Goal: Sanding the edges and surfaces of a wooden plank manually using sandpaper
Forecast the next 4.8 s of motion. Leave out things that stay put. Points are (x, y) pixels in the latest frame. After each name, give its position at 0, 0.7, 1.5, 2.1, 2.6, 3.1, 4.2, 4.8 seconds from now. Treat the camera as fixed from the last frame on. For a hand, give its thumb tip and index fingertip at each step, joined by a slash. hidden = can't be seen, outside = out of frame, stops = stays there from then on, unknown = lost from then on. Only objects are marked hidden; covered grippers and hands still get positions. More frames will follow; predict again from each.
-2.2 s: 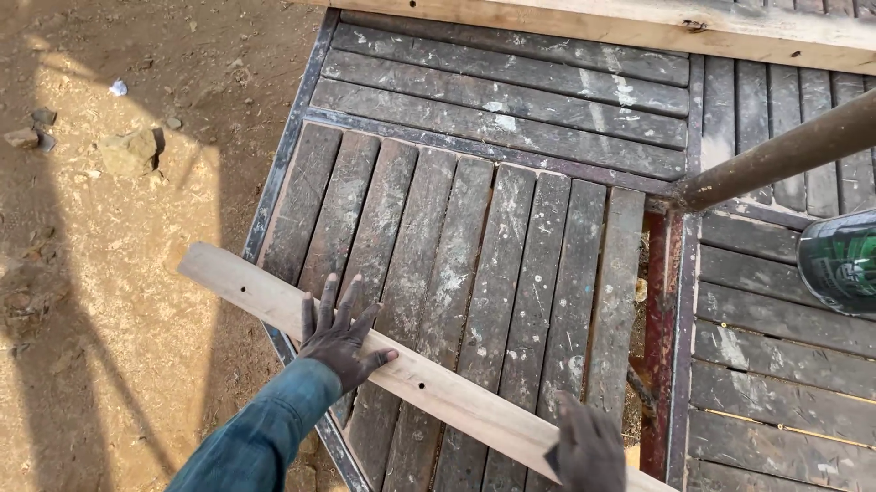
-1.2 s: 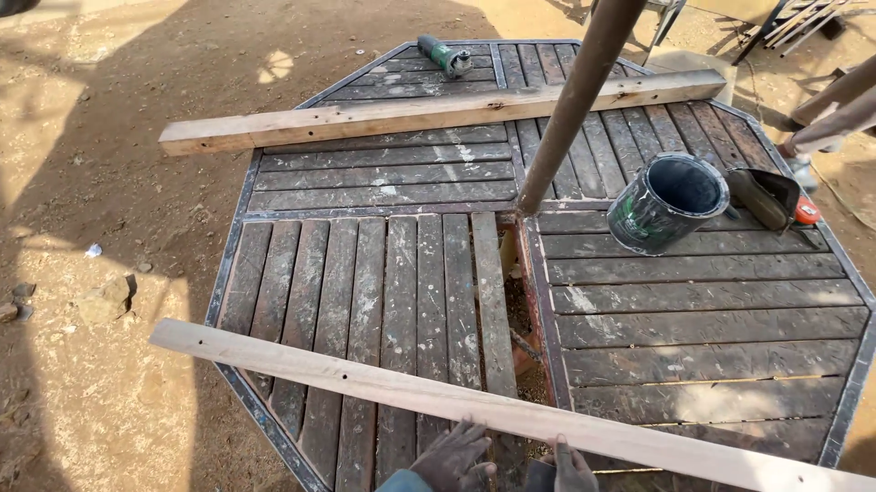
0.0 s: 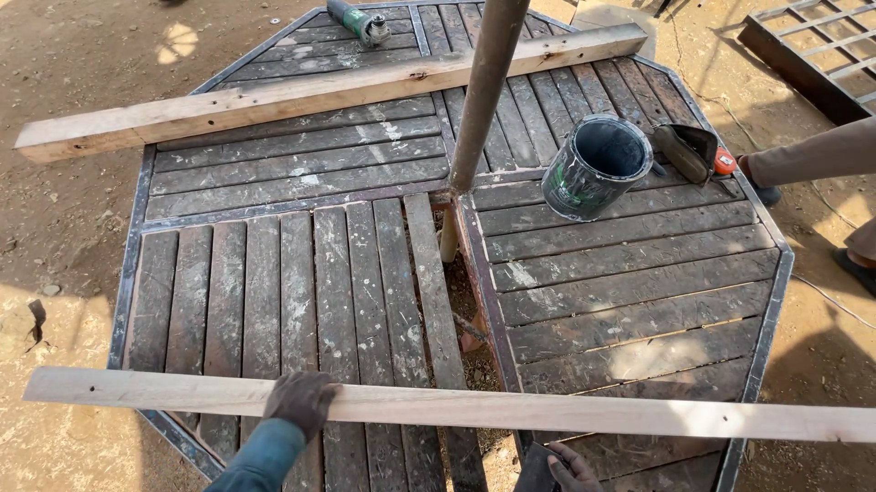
long pale wooden plank: (472, 409) (477, 409) (470, 401) (475, 398) (484, 372) (480, 376) (457, 379) (470, 377)
dark sandpaper sheet: (537, 470) (526, 462) (529, 441) (528, 425) (513, 397) (559, 341) (517, 352) (520, 348)
left hand: (336, 385)/(334, 395) (378, 435)/(355, 382) (352, 438)/(362, 400) (370, 439)/(386, 395) (373, 427)/(363, 369) (347, 427)/(307, 383) (291, 434)/(273, 387) (308, 454)/(318, 390)
right hand: (551, 457)/(552, 444) (540, 435)/(544, 421) (541, 410)/(544, 402) (537, 394)/(539, 382) (522, 369)/(517, 352) (570, 344)/(573, 336) (519, 383)/(504, 337) (525, 385)/(507, 337)

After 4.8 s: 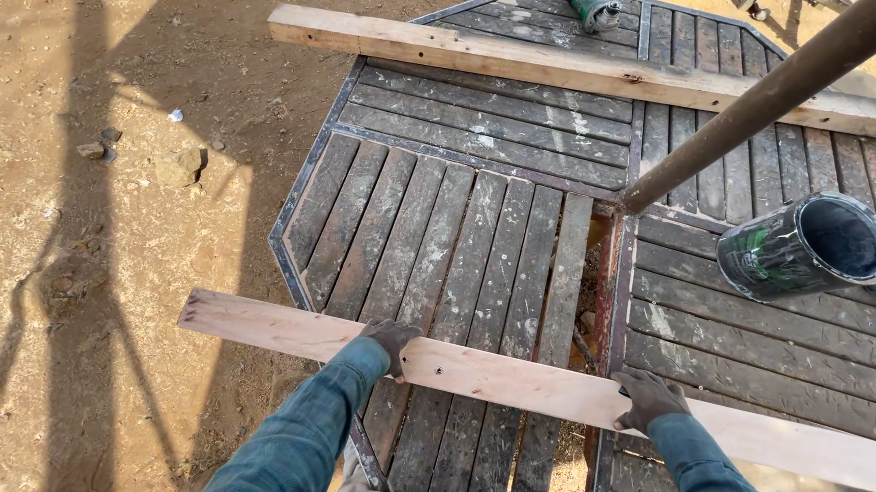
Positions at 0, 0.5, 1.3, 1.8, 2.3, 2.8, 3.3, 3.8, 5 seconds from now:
long pale wooden plank: (568, 394) (560, 391) (554, 390) (551, 391) (545, 389) (531, 386) (520, 381) (520, 382) (554, 391)
dark sandpaper sheet: (626, 391) (630, 394) (573, 391) (467, 373) (424, 363) (542, 387) (539, 400) (531, 395) (519, 391)
left hand: (395, 384)/(419, 333) (397, 372)/(334, 317) (364, 365)/(340, 320) (367, 365)/(339, 322) (370, 368)/(341, 323) (369, 367)/(341, 321) (375, 366)/(343, 319) (376, 367)/(343, 321) (368, 368)/(340, 321)
right hand: (616, 429)/(614, 374) (622, 389)/(640, 361) (570, 387)/(573, 363) (462, 369)/(466, 343) (413, 364)/(427, 337) (532, 380)/(548, 355) (534, 397)/(555, 364) (526, 395)/(545, 360) (509, 388)/(521, 354)

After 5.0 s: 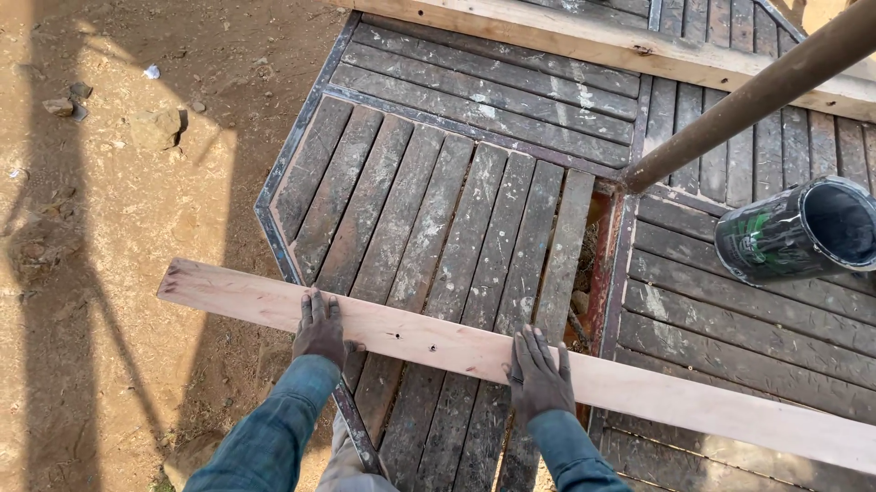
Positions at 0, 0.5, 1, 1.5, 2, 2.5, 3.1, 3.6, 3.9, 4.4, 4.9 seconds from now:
long pale wooden plank: (547, 369) (541, 368) (493, 358) (458, 343) (416, 334) (353, 318) (297, 322) (301, 316) (299, 314) (301, 318) (310, 329)
dark sandpaper sheet: (515, 369) (557, 360) (466, 359) (367, 333) hidden hidden hidden hidden hidden hidden (248, 289)
left hand: (361, 343)/(331, 295) (370, 345)/(335, 294) (370, 344)/(338, 298) (340, 322)/(340, 301) (309, 312)/(206, 277) (278, 316)/(193, 281) (270, 311)/(208, 284) (290, 318)/(209, 280) (308, 320)/(170, 279) (292, 316)/(203, 283) (281, 313)/(204, 282)
right hand: (505, 366)/(518, 332) (554, 352)/(563, 336) (458, 352)/(472, 320) (360, 327)/(361, 295) (345, 327)/(340, 291) (278, 320)/(279, 284) (273, 290)/(221, 279) (216, 270)/(172, 258) (257, 275)/(195, 263) (267, 276)/(210, 262) (277, 293)/(229, 271)

